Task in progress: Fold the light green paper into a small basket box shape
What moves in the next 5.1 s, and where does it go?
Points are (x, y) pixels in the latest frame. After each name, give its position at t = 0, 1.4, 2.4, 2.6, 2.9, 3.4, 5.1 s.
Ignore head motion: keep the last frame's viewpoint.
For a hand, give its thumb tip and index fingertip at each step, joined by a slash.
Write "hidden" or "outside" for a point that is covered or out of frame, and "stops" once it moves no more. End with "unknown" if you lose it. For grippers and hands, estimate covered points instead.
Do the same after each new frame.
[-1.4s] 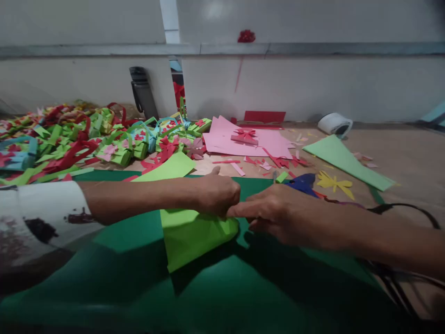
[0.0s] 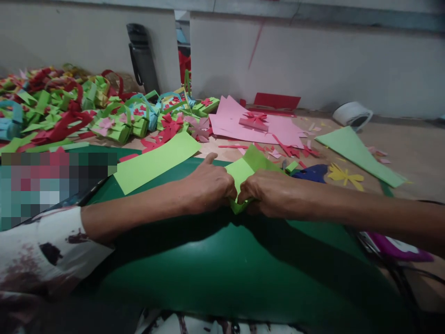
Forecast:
light green paper folded into a box: (245, 173) (243, 173) (237, 174) (237, 174) (239, 176) (235, 178) (243, 169)
left hand: (226, 198)/(223, 206) (223, 197)/(224, 206) (221, 161)/(224, 167) (221, 159)/(221, 167) (220, 157)/(221, 166) (226, 181)/(224, 180) (223, 201)/(224, 212)
right hand: (255, 209)/(254, 216) (252, 211)/(251, 217) (245, 176)/(262, 176) (247, 177)/(268, 173) (249, 177)/(269, 172) (250, 186)/(261, 187) (264, 191)/(271, 207)

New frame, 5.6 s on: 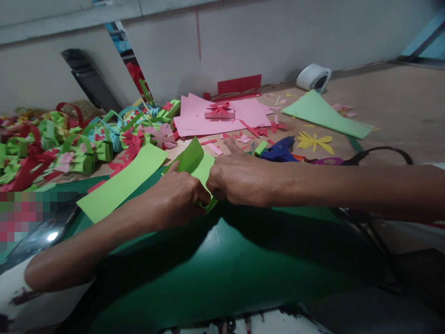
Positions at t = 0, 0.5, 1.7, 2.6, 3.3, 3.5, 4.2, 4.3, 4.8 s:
light green paper folded into a box: (198, 167) (197, 167) (198, 178) (198, 178) (194, 177) (201, 184) (193, 193) (197, 191) (202, 189)
left hand: (194, 204)/(191, 212) (198, 206)/(197, 217) (190, 197)/(180, 209) (187, 203)/(180, 210) (180, 199)/(183, 210) (159, 195)/(172, 206) (163, 182)/(180, 172) (186, 209)/(189, 189) (187, 203)/(202, 191)
right hand: (233, 187)/(232, 199) (232, 188)/(232, 203) (221, 197)/(225, 204) (237, 193)/(228, 205) (210, 211)/(210, 208) (237, 192)/(213, 180) (222, 209)/(240, 214) (224, 212)/(235, 217) (225, 212)/(225, 216)

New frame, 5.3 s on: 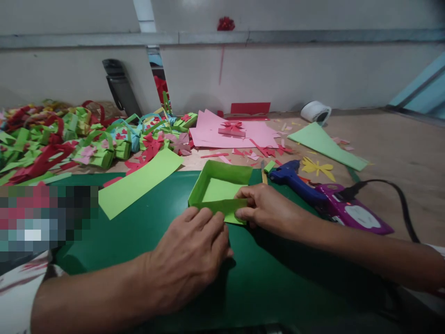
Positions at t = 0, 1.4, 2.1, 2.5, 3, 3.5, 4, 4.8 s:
left hand: (235, 248)/(225, 235) (240, 258)/(233, 231) (235, 265)/(232, 231) (224, 274)/(224, 232) (226, 276)/(226, 237) (226, 278)/(226, 238) (228, 278)/(228, 233) (228, 276)/(228, 234)
right hand: (240, 215)/(240, 215) (253, 231)/(245, 231) (242, 223)/(238, 225) (233, 222)/(236, 233) (232, 219)/(237, 230) (232, 216)/(239, 226) (232, 216)/(239, 226) (246, 237)/(243, 240)

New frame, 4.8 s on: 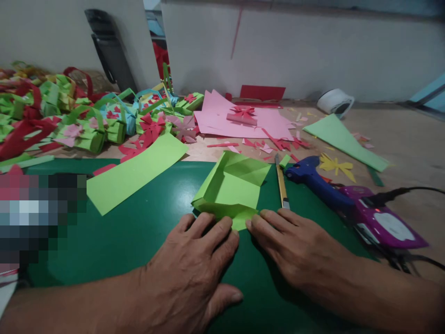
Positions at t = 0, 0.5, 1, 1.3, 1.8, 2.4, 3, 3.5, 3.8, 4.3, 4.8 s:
light green paper folded into a box: (232, 190) (231, 189) (232, 190) (232, 189) (231, 187) (231, 186) (214, 188) (222, 191) (220, 196) (219, 197) (218, 193)
left hand: (243, 290)/(241, 239) (245, 294)/(241, 240) (239, 281)/(229, 256) (239, 283)/(233, 249) (242, 287)/(237, 244) (226, 234)/(226, 232) (213, 233)/(219, 232) (212, 223)/(203, 241) (212, 237)/(209, 249) (212, 247)/(213, 251) (220, 236)/(213, 247)
right hand: (261, 242)/(256, 244) (257, 228)/(256, 241) (252, 233)/(250, 240) (253, 233)/(248, 238) (249, 215)/(251, 228) (268, 163)/(256, 150) (238, 218)/(220, 170) (266, 226)/(245, 232) (249, 231)/(230, 232) (240, 243)/(234, 237) (233, 233)/(234, 243)

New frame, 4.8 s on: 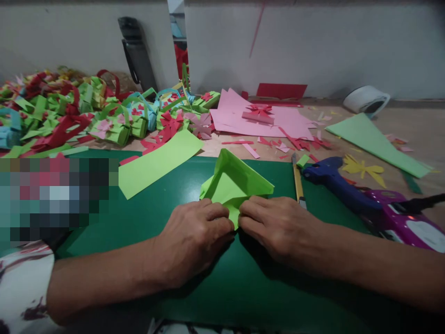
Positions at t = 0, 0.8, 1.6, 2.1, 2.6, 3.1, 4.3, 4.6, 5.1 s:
light green paper folded into a box: (232, 187) (232, 187) (232, 187) (233, 188) (233, 187) (233, 187) (234, 185) (221, 190) (249, 172)
left hand: (233, 228)/(225, 238) (227, 224)/(225, 230) (233, 245)/(231, 242) (237, 272)/(226, 244) (239, 272)/(228, 241) (232, 258)/(222, 248) (235, 266)/(229, 246) (229, 257)/(223, 251) (249, 201)/(240, 138)
right hand: (247, 226)/(247, 236) (241, 223)/(252, 238) (243, 221)/(251, 233) (246, 230)/(247, 241) (238, 238)/(241, 235) (234, 245)/(237, 239) (233, 237)/(234, 233) (236, 194)/(221, 197) (276, 171)/(267, 183)

